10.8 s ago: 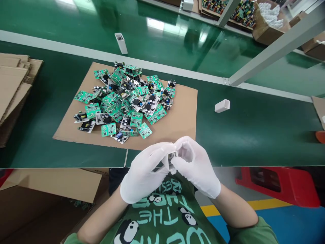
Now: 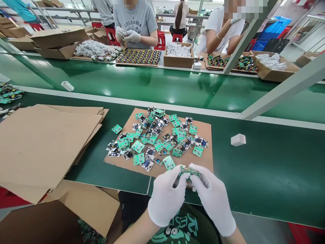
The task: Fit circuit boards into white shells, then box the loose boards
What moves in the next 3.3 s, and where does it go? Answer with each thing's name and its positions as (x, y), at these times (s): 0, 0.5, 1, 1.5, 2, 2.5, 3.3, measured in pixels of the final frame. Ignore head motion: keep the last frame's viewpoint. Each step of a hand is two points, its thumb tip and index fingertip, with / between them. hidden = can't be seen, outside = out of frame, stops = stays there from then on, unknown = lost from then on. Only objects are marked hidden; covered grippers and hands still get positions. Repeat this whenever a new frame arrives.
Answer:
white plastic shell: (238, 140) (238, 140) (238, 140) (238, 140) (198, 180) (185, 181) (185, 182)
small circuit board: (194, 172) (200, 169) (206, 174) (202, 165) (199, 167) (196, 168) (198, 185)
small circuit board: (184, 170) (189, 165) (184, 166) (177, 164) (170, 161) stops
left hand: (183, 172)/(186, 172) (188, 166)/(190, 166) (184, 163)/(183, 173) (185, 158)/(181, 148) (198, 194)/(195, 165) (184, 183)/(187, 170) (181, 180)/(191, 170)
right hand: (193, 173)/(189, 167) (199, 170)/(198, 164) (208, 173)/(206, 167) (236, 153)/(247, 140) (203, 182)/(199, 164) (200, 171)/(198, 167) (211, 187)/(204, 187)

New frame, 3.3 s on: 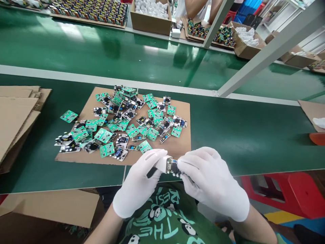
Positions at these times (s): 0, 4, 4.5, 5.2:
white plastic shell: (164, 164) hidden hidden (152, 180)
small circuit board: (174, 167) hidden hidden (152, 210)

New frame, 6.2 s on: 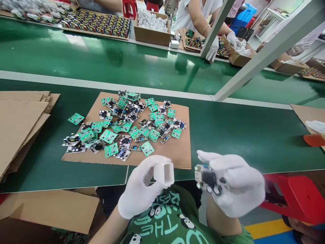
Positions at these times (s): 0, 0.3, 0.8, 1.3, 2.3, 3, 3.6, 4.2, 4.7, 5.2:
white plastic shell: (164, 174) (163, 173) (164, 175) (164, 178) (161, 176) (169, 178) (165, 174) (174, 153) (191, 89) (173, 86)
small circuit board: (208, 180) (197, 172) (185, 184) (176, 180) hidden hidden hidden hidden hidden hidden
left hand: (169, 176)/(169, 163) (169, 176)/(170, 163) (167, 179)/(166, 163) (170, 181)/(171, 165) (169, 179)/(168, 164) (185, 178)/(172, 159) (180, 170)/(168, 161) (173, 176)/(153, 147) (70, 153)/(68, 143) (108, 155)/(83, 143)
right hand: (215, 192)/(223, 174) (203, 181)/(209, 165) (195, 200)/(198, 182) (182, 194)/(186, 181) (167, 187)/(170, 175) (178, 164)/(172, 171) (175, 169)/(162, 168) (181, 148)/(178, 137) (189, 88)/(192, 83) (116, 102)/(115, 98)

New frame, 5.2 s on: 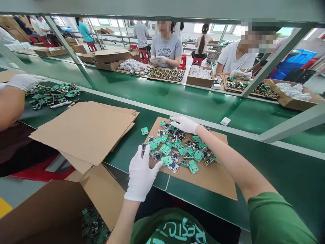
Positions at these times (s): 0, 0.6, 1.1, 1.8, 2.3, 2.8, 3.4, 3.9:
pile of green circuit boards: (178, 146) (179, 137) (182, 152) (188, 152) (188, 152) (188, 152) (184, 149) (186, 151)
green circuit board piece: hidden hidden hidden hidden (192, 127) (177, 125) (178, 127) (180, 128)
left hand: (159, 160)/(148, 146) (159, 146)/(151, 134) outside/(107, 243) (164, 199)/(157, 177) (193, 126)/(189, 131) (180, 128)/(179, 130) (166, 134)/(159, 129) (180, 131)/(177, 123)
right hand: (171, 123)/(170, 120) (195, 143)/(189, 146) (194, 138)/(191, 138) (189, 132)/(185, 130) (199, 123)/(190, 122) (179, 122)/(177, 122) (180, 131)/(181, 128) (179, 125)/(180, 128)

